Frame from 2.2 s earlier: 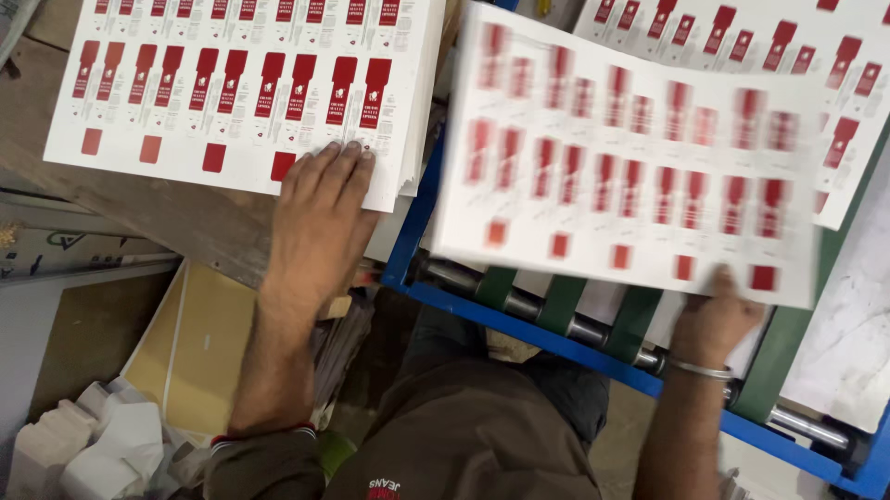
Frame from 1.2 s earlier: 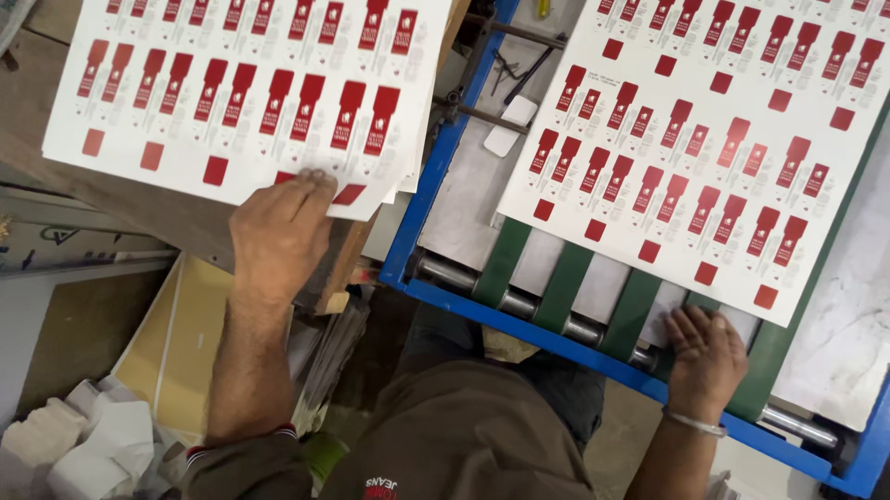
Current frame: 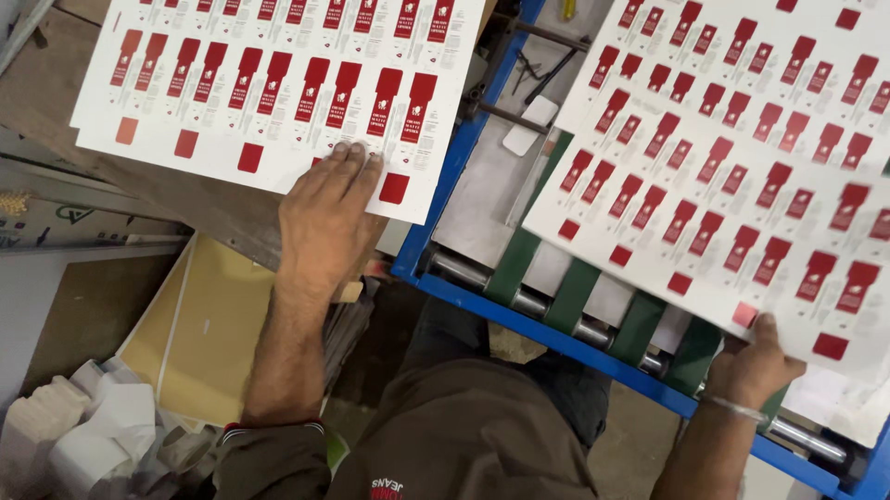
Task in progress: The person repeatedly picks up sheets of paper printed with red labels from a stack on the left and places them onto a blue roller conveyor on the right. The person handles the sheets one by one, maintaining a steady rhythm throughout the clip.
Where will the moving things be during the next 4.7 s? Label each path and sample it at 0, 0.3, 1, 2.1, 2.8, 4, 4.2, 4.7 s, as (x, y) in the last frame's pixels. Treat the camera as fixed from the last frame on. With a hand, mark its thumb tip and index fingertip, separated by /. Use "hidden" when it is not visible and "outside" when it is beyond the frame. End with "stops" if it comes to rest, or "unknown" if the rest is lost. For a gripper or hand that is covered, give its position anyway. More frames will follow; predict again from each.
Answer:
white sheet with red labels: (723, 222) (698, 238) (703, 186) (773, 70) (773, 70) hidden hidden hidden
white sheet with red labels: (275, 76) (289, 82) (282, 83) (716, 208) (700, 212) (776, 99) stops
white sheet with red labels: hidden hidden hidden (266, 44) (273, 59) (479, 134) (630, 161) (707, 221)
white sheet with red labels: hidden hidden hidden hidden hidden (263, 58) (263, 58) (288, 50)
left hand: (364, 197)/(376, 155) (358, 194)/(374, 160) (362, 200)/(371, 165) (376, 178)/(369, 129) (373, 205)/(372, 150) (524, 290)/(519, 234) (418, 216)/(403, 158) (375, 193)/(369, 142)
right hand: (762, 314)/(792, 298) (739, 329)/(768, 312) (740, 282)/(736, 268) (765, 306)/(791, 290) (751, 315)/(749, 297) (585, 244)/(598, 213) (710, 263)/(733, 243) (758, 327)/(778, 326)

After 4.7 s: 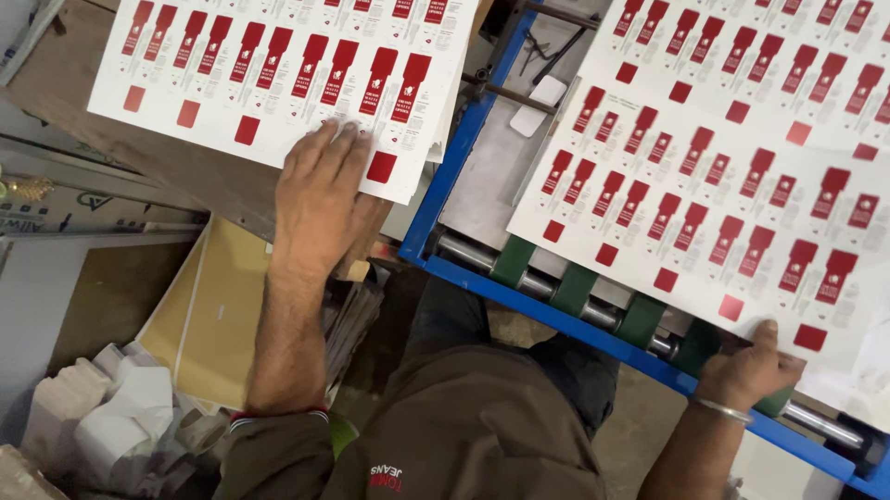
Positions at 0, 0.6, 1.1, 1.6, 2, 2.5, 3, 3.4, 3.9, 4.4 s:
white sheet with red labels: (705, 215) (789, 197) (789, 197) (789, 197) (789, 197) (789, 197) hidden hidden hidden hidden
white sheet with red labels: (281, 49) (265, 47) (229, 31) (387, 136) (693, 159) (729, 205) (732, 160) stops
white sheet with red labels: hidden hidden hidden (169, 35) (169, 35) (265, 68) (271, 94) (381, 116) (718, 176) (707, 222)
left hand: (375, 189)/(368, 139) (367, 182)/(362, 133) (351, 170)/(341, 118) (494, 256)/(508, 209) (426, 237)/(409, 176) (382, 221)/(374, 165) (371, 242)/(380, 194) (481, 257)/(497, 206) (385, 208)/(371, 161) (383, 197)/(373, 156)
right hand: (769, 323)/(790, 322) (728, 298)/(715, 287) (685, 301)/(673, 288) (550, 277)/(549, 228) (768, 272)/(796, 257) (786, 308)/(805, 292) (776, 305)/(769, 295) (573, 285)/(569, 245) (781, 286)/(810, 268) (762, 330)/(787, 315)

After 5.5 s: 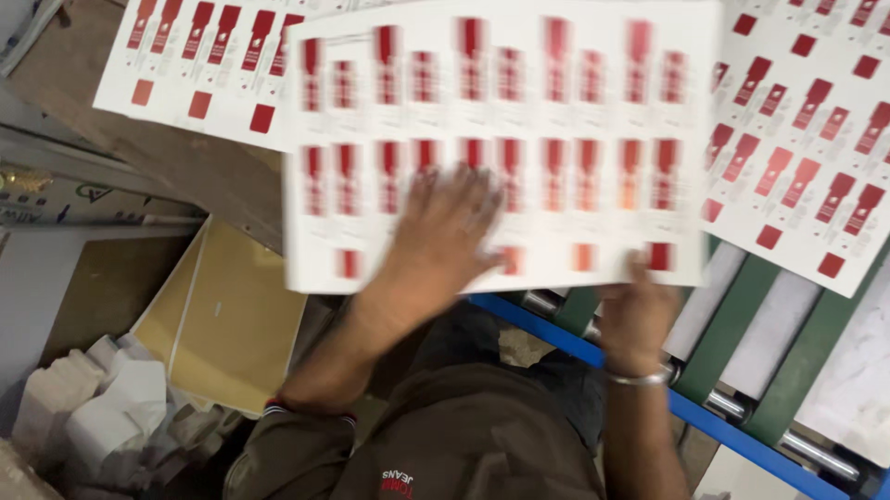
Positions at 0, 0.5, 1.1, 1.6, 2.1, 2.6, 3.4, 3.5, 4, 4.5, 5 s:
white sheet with red labels: (494, 153) (720, 226) (695, 217) (729, 168) (729, 168) (729, 168) (729, 168) (729, 168) hidden hidden hidden
white sheet with red labels: (271, 31) (271, 31) (287, 65) (298, 63) (467, 147) (711, 230) (722, 209) (730, 200) (725, 166) (741, 134) (784, 73)
white sheet with red labels: hidden hidden hidden hidden (273, 43) (273, 43) (287, 55) (288, 56) (291, 51) (295, 55) (375, 82)
left hand: (504, 258)/(495, 188) (408, 181)/(394, 131) (384, 192)/(398, 159) (338, 174)/(347, 142) (523, 298)/(515, 232) (391, 180)/(387, 141) (374, 186)/(380, 159) (372, 186)/(381, 159) (379, 196)/(383, 165) (364, 201)/(360, 153) (443, 224)/(450, 187)
right hand: (630, 255)/(641, 227) (797, 339)/(819, 335) (766, 323)/(766, 306) (687, 310)/(683, 296) (607, 254)/(625, 221) (782, 345)/(809, 347) (801, 322)/(811, 313) (804, 314)/(813, 308) (815, 270)/(807, 250) (798, 246)/(789, 239) (592, 265)/(574, 238)

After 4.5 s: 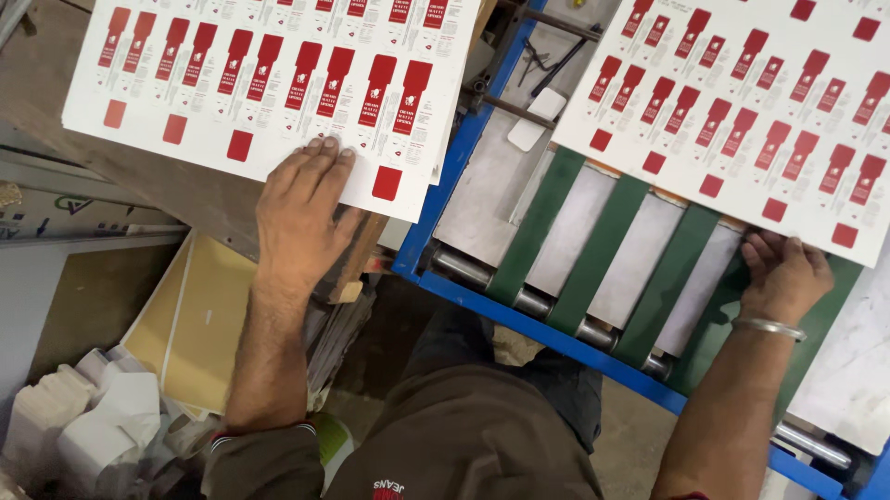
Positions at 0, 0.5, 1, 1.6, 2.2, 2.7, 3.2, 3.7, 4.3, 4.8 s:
white sheet with red labels: (744, 122) (798, 70) (798, 70) hidden hidden hidden hidden hidden hidden hidden
white sheet with red labels: (264, 58) (347, 93) (472, 172) (744, 147) (760, 125) (815, 55) (815, 55) hidden hidden hidden
white sheet with red labels: hidden hidden hidden (278, 72) (281, 76) (494, 132) (720, 193) (724, 166) (799, 103) (799, 103)
white sheet with red labels: hidden hidden hidden hidden hidden (249, 49) (249, 49) (260, 58) (413, 141) (589, 141)
left hand: (354, 202)/(347, 153) (436, 225)/(442, 186) (522, 294)/(533, 249) (364, 180)/(361, 152) (365, 183)/(367, 154) (526, 290)/(520, 226) (375, 197)/(373, 161) (319, 189)/(327, 151) (508, 272)/(514, 252) (376, 195)/(395, 159)
right hand: (801, 236)/(792, 228) (591, 263)/(572, 234) (549, 293)/(537, 236) (812, 252)/(843, 248) (809, 231)/(806, 219) (601, 247)/(624, 217) (782, 291)/(818, 270) (744, 276)/(738, 266) (556, 290)/(540, 239) (679, 244)/(697, 224)

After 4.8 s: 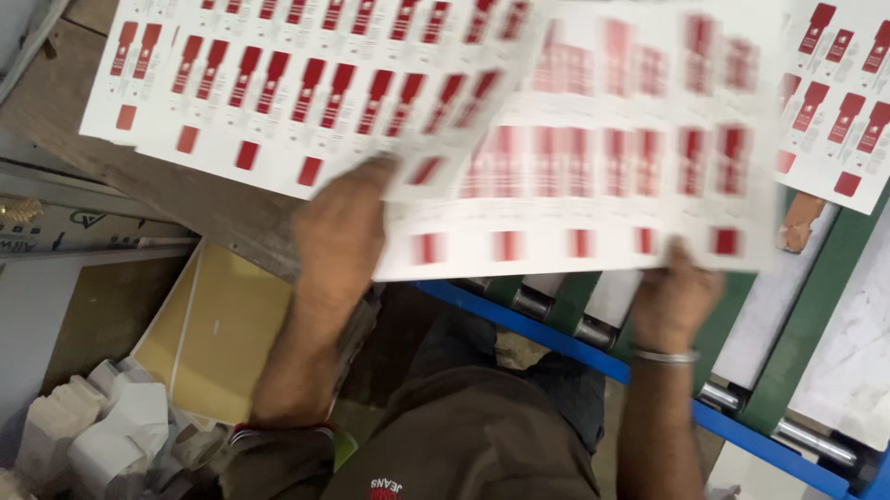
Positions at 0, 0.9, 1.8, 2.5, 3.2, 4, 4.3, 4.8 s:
white sheet with red labels: (584, 146) (711, 177) (748, 54) (748, 54) hidden hidden hidden hidden
white sheet with red labels: (334, 76) (300, 72) (700, 173) (690, 212) (706, 47) stops
white sheet with red labels: hidden hidden (264, 50) (266, 64) (404, 142) (707, 217) (692, 232) (690, 191)
white sheet with red labels: hidden hidden hidden hidden (212, 47) (212, 47) (212, 47) (254, 60)
left hand: (377, 198)/(396, 163) (385, 196)/(383, 160) (386, 195)/(372, 147) (375, 194)/(374, 167) (521, 290)/(527, 252) (525, 353)/(531, 285) (383, 185)/(345, 120) (339, 190)/(350, 158)
right hand: (674, 245)/(691, 225) (766, 276)/(756, 264) (764, 284)/(786, 267) (751, 307)/(762, 285) (573, 288)/(570, 245) (786, 341)/(815, 339) (763, 344)/(786, 325) (761, 311)/(750, 295)

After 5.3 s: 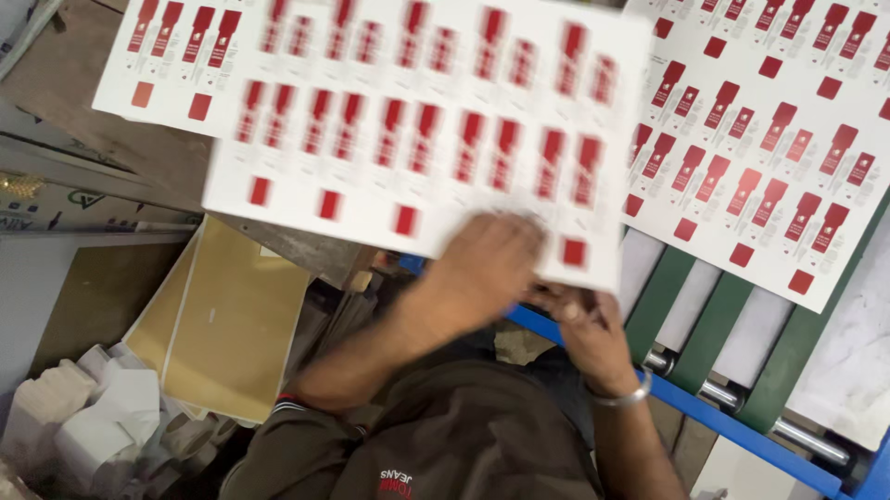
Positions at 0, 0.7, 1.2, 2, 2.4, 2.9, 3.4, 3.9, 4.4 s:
white sheet with red labels: (424, 125) (711, 218) (693, 236) (716, 155) (716, 155) (716, 155) (716, 155) (716, 155) hidden
white sheet with red labels: hidden (278, 49) (285, 61) (286, 57) (464, 138) (703, 215) (688, 222) (692, 164) (692, 164)
white sheet with red labels: hidden hidden hidden hidden (263, 40) (263, 40) (283, 53) (273, 53) (460, 140)
left hand: (520, 274)/(533, 237) (373, 181)/(376, 142) (363, 177)/(378, 154) (336, 155)/(342, 126) (529, 296)/(528, 237) (375, 173)/(374, 135) (363, 171)/(374, 147) (329, 163)/(336, 128) (527, 299)/(528, 236)
right hand: (568, 291)/(566, 248) (786, 327)/(805, 332) (770, 340)/(781, 326) (670, 293)/(662, 278) (592, 261)/(608, 225) (773, 323)/(788, 314) (760, 328)/(769, 312) (717, 318)/(713, 311) (596, 258)/(608, 227)

